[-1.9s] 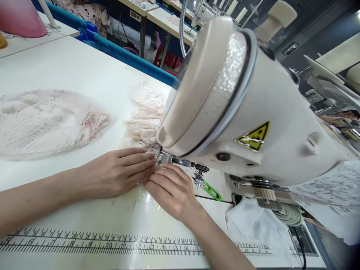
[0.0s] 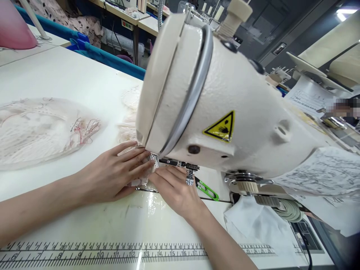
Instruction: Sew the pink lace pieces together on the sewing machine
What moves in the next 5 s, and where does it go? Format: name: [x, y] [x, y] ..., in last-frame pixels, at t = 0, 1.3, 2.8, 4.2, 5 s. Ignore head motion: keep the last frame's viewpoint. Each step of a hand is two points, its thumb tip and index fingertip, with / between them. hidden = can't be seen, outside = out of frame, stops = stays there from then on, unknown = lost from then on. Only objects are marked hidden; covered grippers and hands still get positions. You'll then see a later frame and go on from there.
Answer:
pale pink lace piece: [129, 135] [133, 132] [132, 129] [131, 124] [131, 131]
left hand: [137, 178]/[154, 165] [134, 168]/[149, 169] [139, 170]/[152, 159] [140, 166]/[152, 160] [97, 139]/[97, 142]
right hand: [158, 175]/[150, 179] [151, 170]/[146, 172] [156, 170]/[155, 162] [149, 173]/[152, 163] [161, 167]/[160, 167]

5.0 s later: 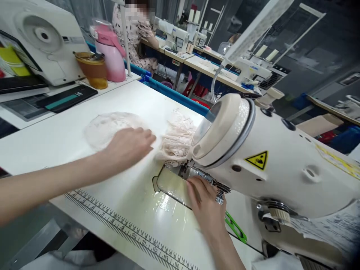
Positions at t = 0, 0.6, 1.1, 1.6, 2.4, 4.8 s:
pale pink lace piece: [177, 144] [177, 144] [177, 144] [177, 144] [177, 144] [193, 127]
pale pink lace piece: [112, 127] [122, 133] [130, 163] [140, 204] [157, 197] [160, 184]
left hand: [151, 145]/[149, 147] [115, 126]/[115, 127] unknown
right hand: [191, 181]/[189, 181] [191, 182]/[188, 181] [192, 181]/[189, 182] [195, 179]/[190, 175] [193, 184]/[186, 175] [184, 197]/[180, 201]

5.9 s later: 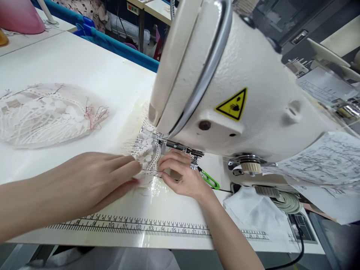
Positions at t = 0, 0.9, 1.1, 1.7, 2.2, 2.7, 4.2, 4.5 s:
pale pink lace piece: [142, 157] [142, 147] [142, 146] [142, 146] [140, 144] [138, 141] [140, 137] [139, 134]
right hand: [163, 170]/[160, 174] [159, 167]/[151, 170] [160, 168]/[152, 170] [163, 167]/[156, 165] [159, 166]/[151, 169] [157, 160]/[149, 165] [166, 155]/[160, 154] [167, 154]/[159, 152]

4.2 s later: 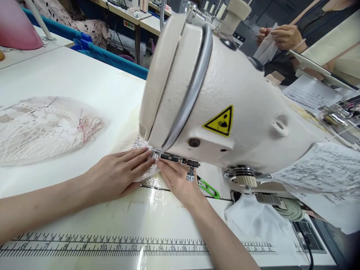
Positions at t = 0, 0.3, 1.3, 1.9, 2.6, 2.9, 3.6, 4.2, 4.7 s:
pale pink lace piece: [135, 147] [134, 144] [135, 143] [134, 141] [135, 140] [136, 137] [138, 136] [142, 131] [139, 130]
left hand: [143, 176]/[155, 161] [141, 173]/[156, 165] [134, 170]/[152, 164] [141, 171]/[153, 162] [143, 171]/[154, 159] [143, 170]/[155, 158] [138, 167]/[151, 159] [148, 168]/[155, 155] [149, 170]/[156, 154]
right hand: [163, 165]/[156, 164] [163, 164]/[156, 162] [151, 170]/[146, 175] [156, 168]/[149, 172] [164, 166]/[158, 163] [164, 162]/[160, 161] [163, 165]/[152, 165] [150, 172]/[146, 165] [150, 170]/[146, 166]

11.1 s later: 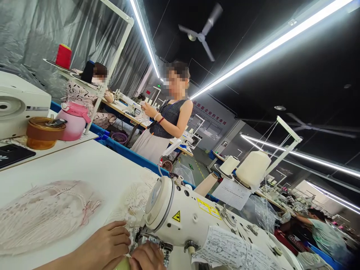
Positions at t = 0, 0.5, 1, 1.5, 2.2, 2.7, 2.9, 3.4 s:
pale pink lace piece: [134, 208] [134, 207] [132, 208] [130, 210] [131, 208] [130, 214] [127, 213] [125, 215]
left hand: [124, 252]/[126, 261] [127, 252]/[127, 258] [126, 254]/[126, 259] [126, 255]/[126, 260] [130, 251]/[134, 254] [130, 246]/[131, 252] [128, 250]/[136, 251] [126, 250]/[137, 248]

